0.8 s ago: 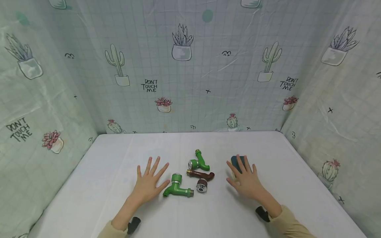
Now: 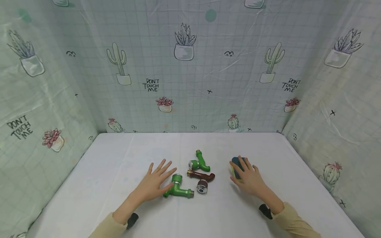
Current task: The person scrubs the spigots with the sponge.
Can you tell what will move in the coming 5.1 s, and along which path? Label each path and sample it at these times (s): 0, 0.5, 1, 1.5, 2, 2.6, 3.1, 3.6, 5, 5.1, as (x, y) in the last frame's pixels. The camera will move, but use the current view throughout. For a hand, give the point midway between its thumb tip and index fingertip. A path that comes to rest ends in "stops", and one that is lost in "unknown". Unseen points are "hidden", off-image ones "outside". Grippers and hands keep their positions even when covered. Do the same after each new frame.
green spigot: (177, 190) (177, 190) (177, 190) (176, 189) (177, 189) (178, 189) (178, 186) (179, 179) (187, 175) (186, 174)
blue and yellow sponge: (238, 166) (238, 166) (238, 166) (237, 166) (235, 167) (236, 168) (235, 168) (230, 168) (208, 175) (206, 176)
left hand: (174, 177) (174, 185) (174, 187) (174, 188) (174, 189) (175, 187) (175, 185) (175, 180) (185, 175) (185, 175)
right hand: (230, 171) (230, 168) (230, 167) (230, 168) (230, 170) (231, 170) (230, 170) (224, 172) (202, 182) (201, 182)

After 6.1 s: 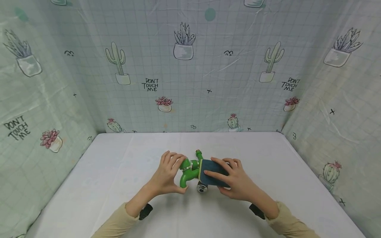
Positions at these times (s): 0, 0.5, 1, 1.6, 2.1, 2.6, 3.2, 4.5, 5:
blue and yellow sponge: (214, 173) (213, 173) (208, 173) (203, 173) (214, 172) (212, 173) (204, 175) (216, 170) (222, 165)
right hand: (209, 181) (209, 180) (204, 181) (200, 181) (210, 180) (208, 182) (199, 184) (210, 177) (217, 170)

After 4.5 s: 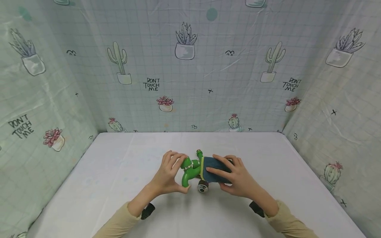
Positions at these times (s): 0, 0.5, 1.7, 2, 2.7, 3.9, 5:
blue and yellow sponge: (217, 170) (223, 165) (213, 170) (217, 169) (214, 171) (225, 166) (220, 171)
left hand: (187, 173) (188, 174) (192, 179) (192, 179) (192, 179) (188, 174) (189, 171)
right hand: (211, 176) (218, 170) (209, 175) (213, 175) (210, 177) (222, 168) (217, 173)

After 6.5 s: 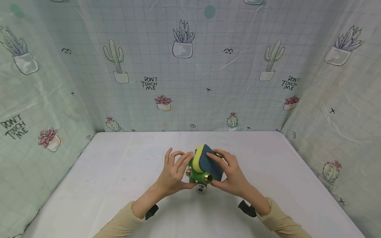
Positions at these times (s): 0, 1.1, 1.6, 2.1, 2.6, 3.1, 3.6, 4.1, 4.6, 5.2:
green spigot: (198, 176) (193, 175) (191, 171) (195, 171) (193, 173) (195, 169) (195, 171) (197, 173) (196, 173) (192, 176)
blue and yellow sponge: (208, 163) (207, 162) (211, 164) (215, 166) (214, 168) (214, 169) (214, 172) (217, 173) (223, 164) (211, 165)
right hand: (207, 168) (203, 167) (206, 168) (210, 170) (210, 172) (209, 175) (209, 177) (211, 178) (217, 169) (207, 171)

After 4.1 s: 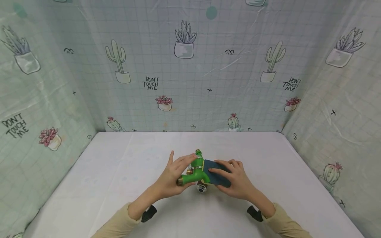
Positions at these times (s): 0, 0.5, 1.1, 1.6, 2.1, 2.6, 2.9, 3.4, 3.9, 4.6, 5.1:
green spigot: (198, 173) (197, 173) (193, 176) (193, 173) (194, 170) (189, 174) (189, 172) (194, 170) (189, 171) (187, 171) (193, 168)
blue and yellow sponge: (217, 173) (224, 165) (212, 165) (213, 173) (216, 170) (208, 172) (209, 171) (217, 168) (210, 169) (207, 166) (215, 166)
left hand: (194, 171) (192, 172) (194, 170) (194, 170) (192, 167) (192, 168) (191, 168) (192, 167) (191, 167) (190, 164) (188, 166)
right hand: (212, 179) (217, 170) (208, 172) (210, 179) (211, 177) (203, 180) (204, 179) (212, 176) (205, 176) (202, 173) (211, 171)

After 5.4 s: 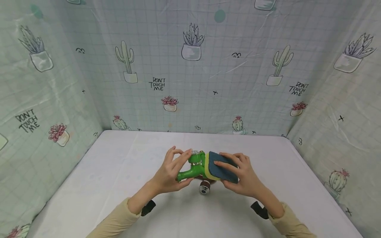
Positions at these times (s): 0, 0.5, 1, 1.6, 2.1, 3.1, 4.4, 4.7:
green spigot: (196, 169) (196, 172) (194, 169) (193, 172) (187, 176) (199, 172) (197, 167) (195, 166)
blue and yellow sponge: (222, 167) (217, 168) (223, 169) (214, 168) (205, 172) (221, 160) (219, 165) (218, 168)
left hand: (191, 167) (193, 172) (188, 166) (193, 167) (195, 169) (198, 172) (195, 167) (195, 166)
right hand: (217, 172) (212, 172) (217, 174) (209, 175) (199, 180) (216, 164) (214, 168) (213, 172)

